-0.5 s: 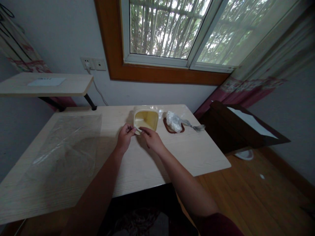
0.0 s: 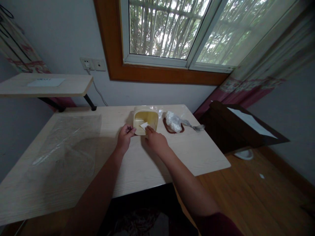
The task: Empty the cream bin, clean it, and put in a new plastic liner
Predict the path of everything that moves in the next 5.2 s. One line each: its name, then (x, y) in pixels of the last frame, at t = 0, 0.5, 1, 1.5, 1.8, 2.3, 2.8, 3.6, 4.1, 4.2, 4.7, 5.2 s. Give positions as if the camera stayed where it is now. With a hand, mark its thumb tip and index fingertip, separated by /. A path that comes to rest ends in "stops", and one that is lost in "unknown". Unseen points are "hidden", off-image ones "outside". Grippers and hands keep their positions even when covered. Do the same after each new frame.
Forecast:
cream plastic bin: (146, 121) (146, 121) (145, 122) (147, 122) (144, 121) (140, 118) stops
white cleaning wipe: (145, 125) (142, 128) (140, 130) (146, 127) (143, 125) (139, 123) (139, 125) (142, 123) (139, 125) (142, 125) (137, 127) (146, 125)
right hand: (147, 139)/(146, 128) (145, 141)/(142, 130) (142, 142)/(139, 132) (151, 138)/(149, 129) (147, 136)/(144, 128) (143, 132)/(139, 126) (141, 136)/(139, 127) (146, 136)/(144, 127) (143, 138)/(140, 129) (146, 136)/(143, 129) (140, 140)/(136, 132) (149, 136)/(147, 130)

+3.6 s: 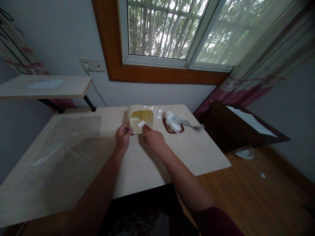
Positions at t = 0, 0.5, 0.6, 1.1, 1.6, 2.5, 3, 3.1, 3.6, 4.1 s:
right hand: (146, 136)/(143, 127) (142, 139)/(139, 130) (145, 137)/(142, 129) (139, 140)/(136, 132) (148, 136)/(146, 130) (152, 136)/(150, 128) (140, 141)/(137, 130) (142, 139)/(139, 129) (147, 134)/(146, 129) (145, 138)/(142, 129)

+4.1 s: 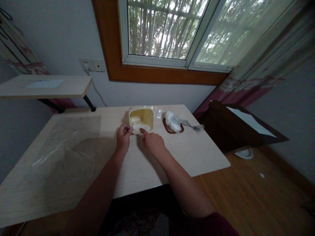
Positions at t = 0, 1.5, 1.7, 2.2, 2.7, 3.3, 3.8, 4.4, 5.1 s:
white cleaning wipe: (140, 127) (137, 123) (137, 122) (136, 121) (136, 123) (136, 120) (134, 120) stops
right hand: (145, 138)/(142, 129) (137, 131)/(137, 130) (135, 130)/(135, 129) (136, 127)/(138, 126) (137, 127)/(141, 126) (137, 126)/(139, 124) (134, 126)/(136, 123) (132, 129)/(132, 122) (132, 132)/(134, 131)

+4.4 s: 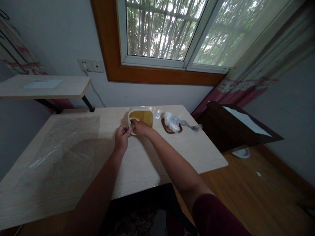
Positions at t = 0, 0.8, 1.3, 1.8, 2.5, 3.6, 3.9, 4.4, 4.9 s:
white cleaning wipe: (133, 121) (133, 122) (134, 121) (136, 121) (135, 123) (138, 130) (143, 128) (140, 129) (139, 130)
right hand: (131, 129)/(131, 123) (131, 133)/(133, 131) (134, 127)/(137, 126) (136, 127)/(138, 127) (133, 132)/(135, 131) (140, 140)/(137, 132) (146, 137)/(144, 131) (143, 141)/(139, 131) (140, 141)/(138, 132)

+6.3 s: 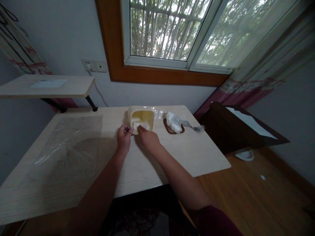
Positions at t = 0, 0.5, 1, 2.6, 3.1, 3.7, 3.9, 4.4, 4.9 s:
white cleaning wipe: (140, 125) (141, 127) (139, 127) (142, 126) (144, 125) (141, 125) (139, 125) (137, 127) (136, 131)
right hand: (142, 134)/(139, 128) (145, 138)/(140, 129) (140, 139)/(136, 129) (140, 139)/(138, 128) (146, 138)/(142, 128) (142, 135)/(137, 127) (140, 134)/(135, 126) (135, 134)/(129, 125) (133, 139)/(130, 135)

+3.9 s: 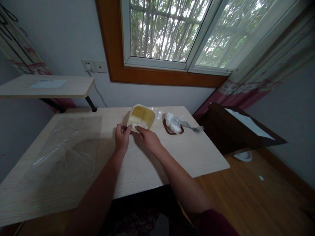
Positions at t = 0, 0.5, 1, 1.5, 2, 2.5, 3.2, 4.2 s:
cream plastic bin: (141, 119) (139, 119) (136, 123) (133, 125) (136, 123) (138, 122) stops
white cleaning wipe: (139, 125) (136, 128) (136, 131) (137, 128) (140, 127) (137, 129) (137, 129) (142, 128)
left hand: (130, 126)/(126, 127) (130, 127)/(129, 133) (130, 128)/(128, 134) (122, 125)/(121, 132) (125, 126)/(125, 132) (128, 126)/(128, 132) stops
right hand: (139, 135)/(135, 127) (135, 134)/(129, 126) (133, 140)/(130, 135) (141, 137)/(137, 130) (142, 135)/(138, 130) (137, 140)/(135, 132) (137, 140)/(135, 131) (142, 139)/(141, 129)

